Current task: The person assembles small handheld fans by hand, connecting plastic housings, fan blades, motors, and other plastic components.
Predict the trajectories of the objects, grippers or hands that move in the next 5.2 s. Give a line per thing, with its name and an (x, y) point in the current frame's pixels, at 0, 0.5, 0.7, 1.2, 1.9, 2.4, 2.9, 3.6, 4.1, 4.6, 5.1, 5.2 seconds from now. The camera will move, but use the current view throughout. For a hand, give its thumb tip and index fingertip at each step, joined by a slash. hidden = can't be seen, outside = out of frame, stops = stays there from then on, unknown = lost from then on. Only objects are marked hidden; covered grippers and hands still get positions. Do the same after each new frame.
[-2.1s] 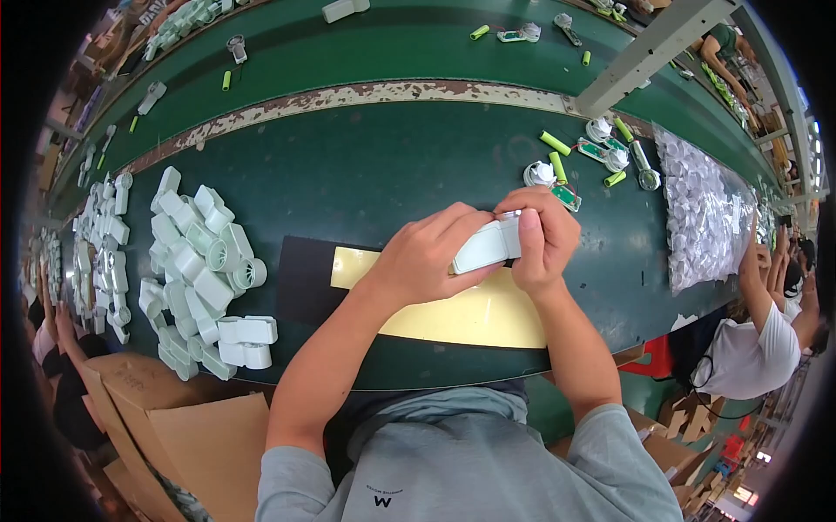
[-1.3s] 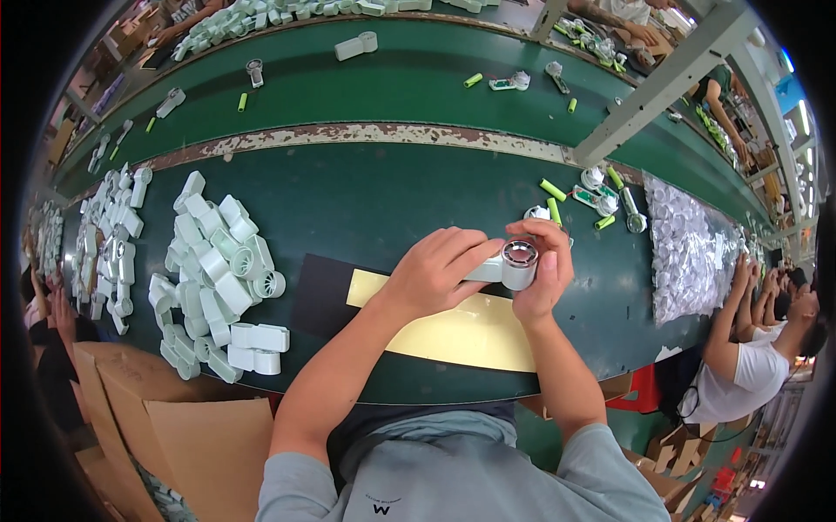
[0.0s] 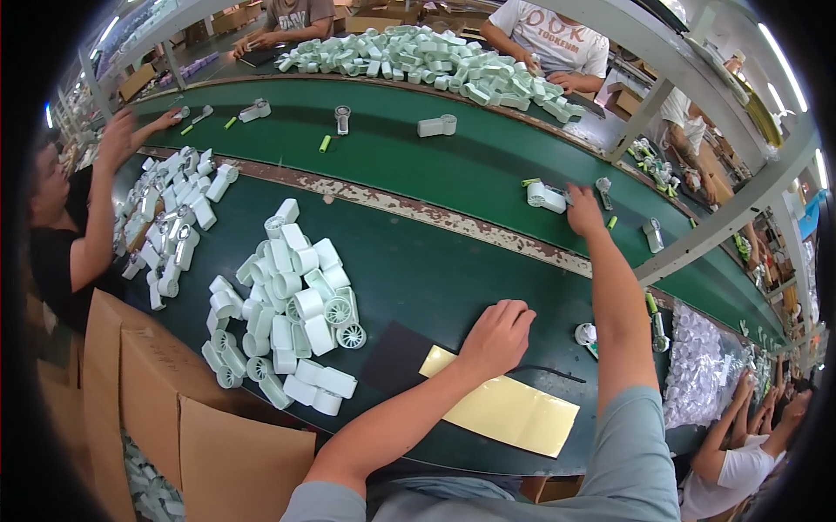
fan front with motor, circuit board and wired battery: (570, 196) (621, 296) (622, 351) (665, 368) (681, 372) (663, 374) (601, 349) (596, 339) (584, 340) (483, 299) (443, 290) (469, 297)
mint fan housing with grille: hidden hidden hidden (300, 216) (340, 238) (542, 311) (537, 319) (540, 353) (538, 359) (473, 259) (493, 264) (514, 283)
left hand: (527, 330)/(534, 314) (532, 319)/(539, 298) (519, 288)/(522, 261) (333, 255)/(314, 225) (350, 251)/(352, 226) (528, 303)/(536, 297) (526, 318)/(536, 304) (531, 350)/(546, 349) (533, 361)/(541, 360) (472, 265)/(481, 263) (494, 270)/(503, 272) (514, 290)/(520, 296)
right hand: (574, 206)/(572, 185) (610, 287)/(620, 269) (586, 342)/(601, 316) (559, 354)/(575, 328) (584, 349)/(601, 326) (592, 366)/(611, 339) (577, 359)/(595, 331) (582, 344)/(591, 325) (576, 339)/(588, 314) (436, 386)/(439, 369) (488, 389)/(495, 383) (496, 392)/(505, 387)

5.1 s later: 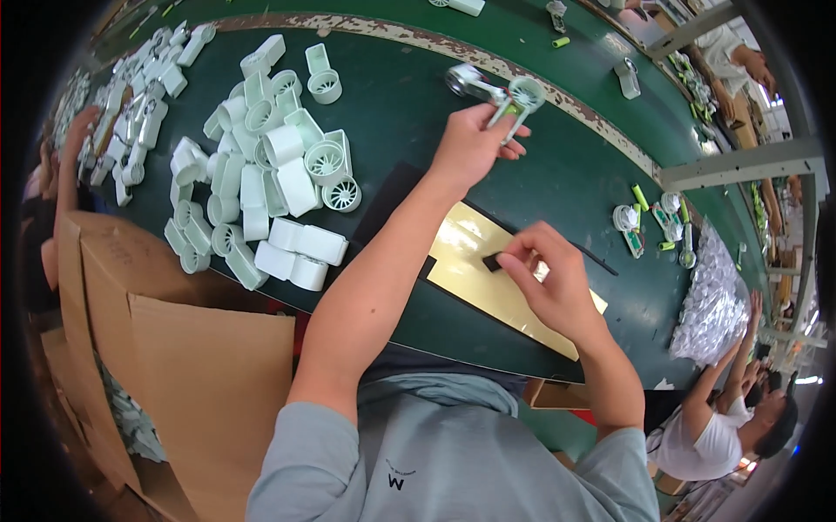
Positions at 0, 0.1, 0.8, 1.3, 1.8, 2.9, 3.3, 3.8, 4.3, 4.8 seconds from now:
fan front with motor, circuit board and wired battery: (473, 85) (506, 104) (572, 165) (569, 169) (572, 165) (578, 222) (586, 212) (574, 207) (569, 205) (567, 204)
mint fan housing with grille: (515, 108) (541, 133) (557, 198) (538, 201) (538, 200) (567, 252) (563, 236) (563, 223) stops
small black foam pad: (492, 262) (504, 268) (573, 220) (541, 200) (539, 200) (550, 242) (545, 227) hidden hidden hidden
left hand: (517, 114)/(525, 120) (540, 140)/(545, 151) (552, 198)/(562, 201) (536, 194)/(549, 210) (527, 195)/(555, 209) (557, 242)/(579, 233) (562, 236)/(569, 213) (573, 231)/(550, 219) (571, 232)/(552, 214) (568, 220)/(555, 197)
right hand: (506, 263)/(515, 256) (514, 268)/(525, 262) (574, 237)/(587, 217) (559, 207)/(562, 198) (560, 204)/(559, 199) (603, 206)/(576, 189) (604, 218)/(612, 206) (588, 219)/(600, 207) (582, 215)/(592, 203) (587, 220)/(592, 198)

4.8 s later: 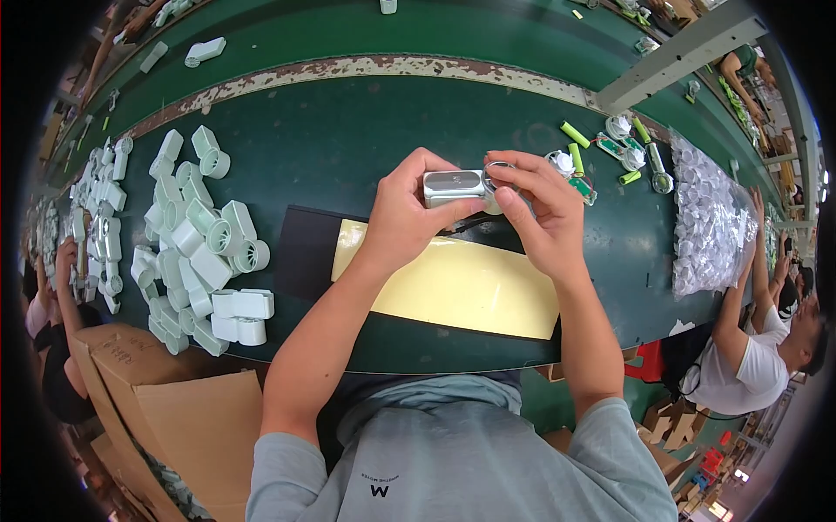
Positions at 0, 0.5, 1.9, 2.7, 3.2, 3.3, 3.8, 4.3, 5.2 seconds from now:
fan front with motor, circuit board and wired battery: (470, 184) (496, 234) hidden hidden hidden hidden (500, 214) (479, 181) (542, 136)
mint fan housing with grille: (470, 201) (498, 214) (502, 237) (515, 238) (511, 256) (513, 256) (494, 233) (480, 193) (523, 146)
left hand: (480, 200)/(458, 180) (505, 245)/(498, 205) (510, 261)/(505, 218) (511, 264)/(510, 212) (509, 272)/(515, 229) (510, 274)/(517, 232) (492, 225)/(504, 200) (476, 196)/(490, 160) (393, 122)/(420, 104)
right hand: (498, 194)/(496, 167) (523, 175)/(499, 193) (563, 203)/(528, 206) (571, 215)/(531, 201) (563, 224)/(527, 220) (564, 226)/(529, 220) (544, 210)/(537, 188) (507, 166)/(497, 151) (555, 105)/(515, 120)

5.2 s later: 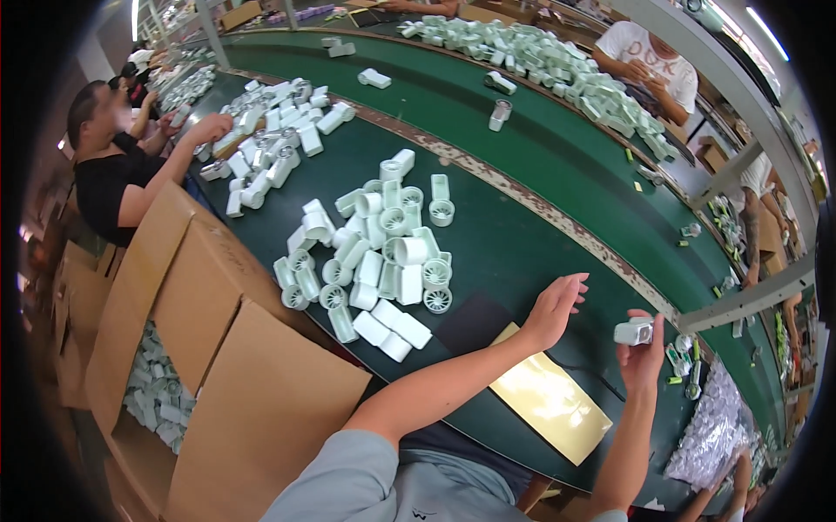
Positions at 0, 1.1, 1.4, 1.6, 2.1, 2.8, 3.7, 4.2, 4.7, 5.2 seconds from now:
fan front with motor, circuit board and wired battery: (643, 331) (597, 346) (597, 343) (602, 329) (601, 322) (598, 317) (595, 339) (590, 342) (590, 342) (609, 288)
mint fan housing with grille: (630, 333) (595, 352) (595, 349) (597, 336) (598, 330) (609, 323) (608, 344) (609, 350) (611, 352) (611, 290)
left hand: (575, 280)/(587, 275) (596, 353)/(601, 349) (598, 349)/(606, 338) (597, 333)/(607, 325) (599, 327)/(615, 313) (573, 283)/(591, 295) (590, 335)/(588, 347) (579, 352)/(579, 346) (582, 349)/(582, 344) (572, 293)/(573, 268)
right hand: (659, 316)/(634, 315) (628, 336)/(610, 336) (628, 337)/(613, 332) (629, 323)/(617, 316) (632, 312)/(618, 303) (628, 309)/(609, 305) (614, 328)/(604, 323) (612, 340)/(608, 329) (612, 340)/(609, 329) (627, 289)/(617, 285)

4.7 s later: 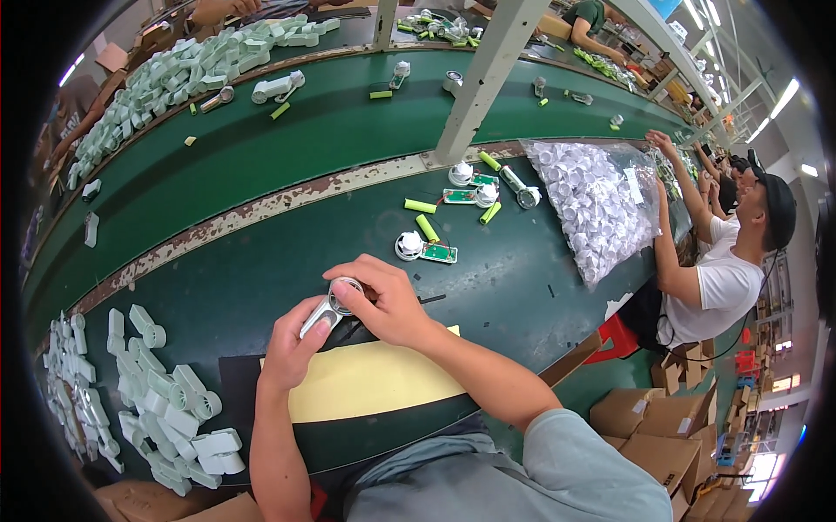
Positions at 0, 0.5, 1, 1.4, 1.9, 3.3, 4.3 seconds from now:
fan front with motor, circuit board and wired battery: (330, 307) (309, 231) hidden hidden hidden hidden hidden
mint fan housing with grille: (333, 315) (292, 245) (248, 138) stops
fan front with motor, circuit board and wired battery: (398, 74) (398, 74) (398, 74) (398, 74) (318, 291) (307, 323) (325, 308)
mint fan housing with grille: hidden hidden hidden hidden (186, 330) (311, 324) (325, 326)
left hand: (328, 322)/(336, 305) (266, 291)/(251, 266) (264, 298)/(250, 269) (195, 358)/(165, 338) (218, 348)/(187, 327) (293, 320)/(321, 280) (321, 326)/(336, 290)
right hand: (341, 287)/(332, 276) (320, 215)/(320, 215) (332, 130)/(334, 123) (349, 119)/(350, 107) (338, 295)/(322, 266) (353, 309)/(334, 295) (361, 293)/(356, 279)

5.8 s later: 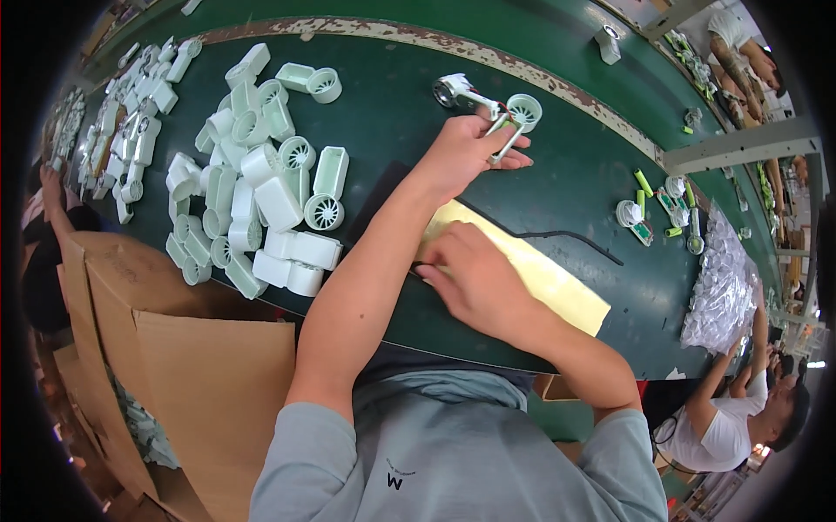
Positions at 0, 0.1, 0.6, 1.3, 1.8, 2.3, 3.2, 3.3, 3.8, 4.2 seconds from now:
fan front with motor, circuit board and wired battery: (464, 94) (470, 93) (527, 127) (540, 136) (538, 134) (558, 170) (569, 202) (564, 202) stops
mint fan housing with grille: (513, 127) (521, 128) (547, 172) (529, 187) (528, 180) (554, 204) (562, 222) (557, 220) stops
small black foam pad: (418, 268) (465, 261) (488, 263) (533, 187) (527, 180) (535, 198) hidden hidden hidden hidden
left hand: (517, 123)/(525, 130) (526, 128)/(532, 135) (543, 177)/(549, 183) (524, 195)/(551, 190) (526, 184)/(544, 190) (548, 201)/(565, 190) (565, 233)/(552, 224) (565, 236)/(558, 225) (565, 228)/(552, 217) (564, 231)/(552, 216)
right hand: (435, 270)/(439, 254) (478, 265)/(485, 253) (486, 280)/(507, 255) (553, 195)/(555, 181) (548, 190)/(544, 177) (611, 188)/(603, 155) (589, 213)/(600, 196) (580, 214)/(590, 198) stops

